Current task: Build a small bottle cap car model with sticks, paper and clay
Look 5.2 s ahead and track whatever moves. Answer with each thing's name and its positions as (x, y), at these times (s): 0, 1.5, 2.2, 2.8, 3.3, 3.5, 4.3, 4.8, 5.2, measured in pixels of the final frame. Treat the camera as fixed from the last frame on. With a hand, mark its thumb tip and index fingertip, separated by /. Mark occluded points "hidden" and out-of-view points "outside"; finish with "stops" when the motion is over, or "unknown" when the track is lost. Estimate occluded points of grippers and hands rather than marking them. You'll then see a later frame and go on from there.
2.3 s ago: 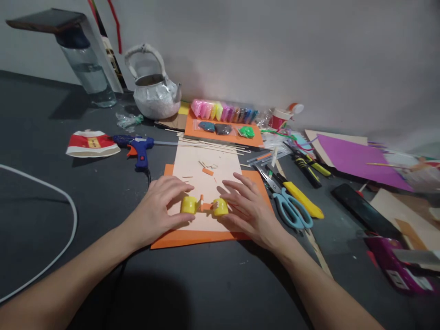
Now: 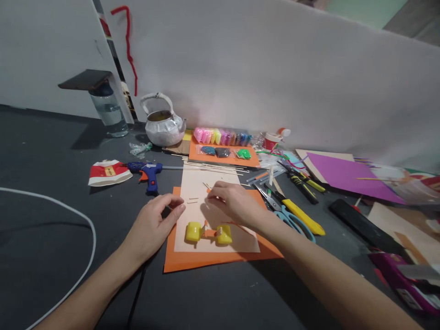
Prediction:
short wooden stick: (192, 203) (190, 203) (191, 217) (189, 210) (188, 209) stops
tiny wooden stick piece: hidden hidden hidden hidden (208, 201) (206, 215) stops
left hand: (184, 204)/(184, 207) (186, 206)/(188, 203) (186, 220)/(191, 212) (188, 215)/(189, 202) (187, 213)/(188, 202) (187, 214)/(188, 203) (189, 214)/(187, 204) (186, 212)/(187, 203) (190, 209)/(183, 206)
right hand: (212, 198)/(209, 202) (195, 205)/(194, 207) (192, 224)/(197, 233) (222, 189)/(223, 192) (214, 200)/(214, 202) (217, 187)/(213, 190) (216, 188)/(215, 192) (210, 192)/(211, 198) (205, 184)/(211, 186)

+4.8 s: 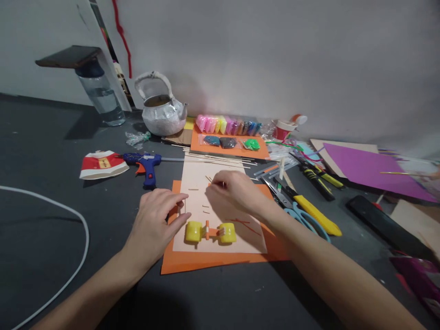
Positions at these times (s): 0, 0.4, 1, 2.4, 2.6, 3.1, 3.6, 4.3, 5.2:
short wooden stick: (185, 205) (186, 205) (197, 195) (197, 195) (197, 195) (197, 195) (197, 195) (197, 195) (208, 193)
short wooden stick: (206, 206) (206, 206) (206, 206) (203, 205) (204, 205) (205, 199) (216, 191) (233, 179) (228, 197)
left hand: (185, 210)/(186, 199) (190, 206)/(183, 202) (195, 199)/(183, 197) (190, 202)/(192, 201) (191, 201)/(192, 201) (191, 200)/(192, 201) (193, 195)/(193, 195) (187, 191)/(188, 192) (203, 191)/(202, 195)
right hand: (213, 187)/(214, 193) (207, 178)/(214, 180) (211, 180)/(214, 184) (209, 206)/(207, 208) (212, 206)/(208, 209) (214, 199)/(212, 201) (210, 196)/(212, 201) (237, 180)/(238, 184) (231, 199)/(235, 205)

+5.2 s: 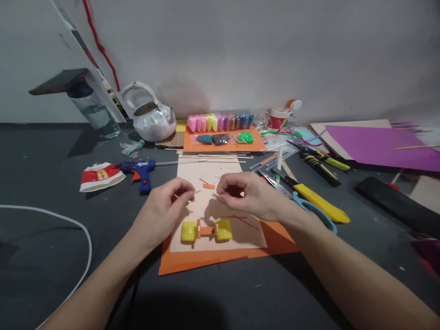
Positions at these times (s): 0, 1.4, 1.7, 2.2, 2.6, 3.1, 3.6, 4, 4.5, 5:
short wooden stick: (197, 192) (200, 212) (200, 211) (200, 209) (200, 210) (198, 216) (201, 222) (200, 221) (201, 218) (199, 216)
short wooden stick: (215, 193) (202, 215) (202, 213) (203, 209) (202, 209) (199, 211) (199, 215) (201, 217) (202, 216) (199, 212)
left hand: (192, 191)/(193, 195) (202, 211)/(203, 212) (202, 213)/(205, 217) (197, 209)/(198, 209) (201, 211)/(200, 211) (196, 214)/(204, 210) (205, 225)/(202, 230) (205, 223)/(203, 230) (204, 223)/(200, 243) (193, 215)/(188, 237)
right hand: (218, 196)/(223, 202) (212, 212)/(216, 223) (212, 213)/(213, 226) (196, 215)/(203, 218) (194, 218)/(201, 218) (193, 217)/(205, 220) (196, 224)/(210, 220) (198, 225)/(210, 224) (195, 230)/(210, 228) (207, 210)/(224, 219)

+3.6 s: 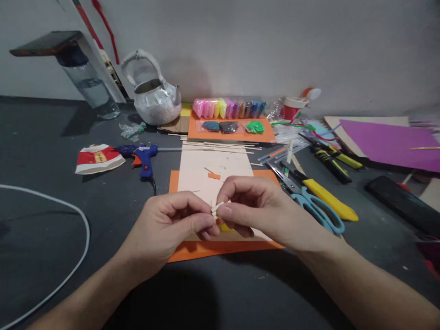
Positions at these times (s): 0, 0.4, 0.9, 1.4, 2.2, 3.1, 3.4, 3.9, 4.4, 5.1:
yellow bottle cap car model: (223, 226) (223, 226) (223, 226) (223, 226) (223, 226) (211, 223) (221, 199) (229, 189) stops
short wooden stick: (214, 214) (213, 213) (213, 209) (210, 207) (213, 210) (185, 180) (183, 183) (212, 220) (207, 221) (207, 220)
short wooden stick: (218, 206) (218, 208) (218, 207) (214, 202) (218, 207) (189, 180) (186, 183) (200, 204) (213, 226) (213, 226)
left hand: (217, 217)/(214, 222) (217, 215)/(215, 222) (215, 214)/(210, 235) (204, 206)/(197, 228) (204, 207)/(207, 226) (181, 182)/(180, 196) (179, 186)/(180, 197) (211, 220)/(200, 228) (201, 222)/(197, 222) (202, 219)/(200, 224)
right hand: (211, 216)/(224, 212) (214, 217)/(224, 216) (208, 222)/(224, 221) (225, 201)/(241, 212) (219, 207)/(221, 204) (232, 239)/(230, 221) (240, 207)/(238, 198) (260, 189)/(255, 185) (221, 217)/(218, 220) (216, 219)/(217, 224)

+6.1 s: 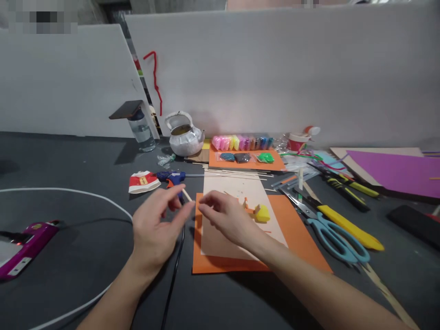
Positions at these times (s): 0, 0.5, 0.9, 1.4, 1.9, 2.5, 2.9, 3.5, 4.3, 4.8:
blue hot glue gun: (173, 179) (172, 177) (180, 173) (242, 121) (295, 201) (299, 223) (302, 220) (307, 215) (301, 214) (288, 215)
short wooden stick: (187, 195) (187, 192) (189, 196) (193, 199) (205, 210) (214, 216) (218, 224) hidden hidden (224, 231)
left hand: (189, 200)/(187, 187) (187, 198)/(185, 186) (191, 200)/(188, 187) (193, 206)/(192, 191) (209, 219)/(205, 199) (211, 224)/(219, 204) (215, 227)/(220, 219) (224, 232)/(227, 233) (226, 234)/(228, 237) (218, 219)/(218, 207)
right hand: (199, 204)/(201, 208) (171, 187)/(176, 184) (178, 174)/(180, 177) (229, 154)/(240, 153) (296, 230)/(300, 243) (293, 251)/(286, 246) unknown

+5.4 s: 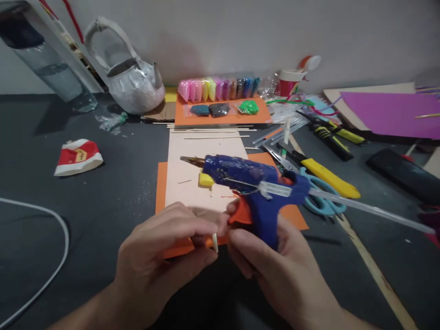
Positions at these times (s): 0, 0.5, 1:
blue hot glue gun: (253, 182) (248, 186) (241, 188)
left hand: (212, 244)/(222, 234) (218, 247)/(230, 238) (216, 244)/(225, 241)
right hand: (227, 225)/(226, 229) (215, 236)/(227, 243) (211, 234)/(218, 243)

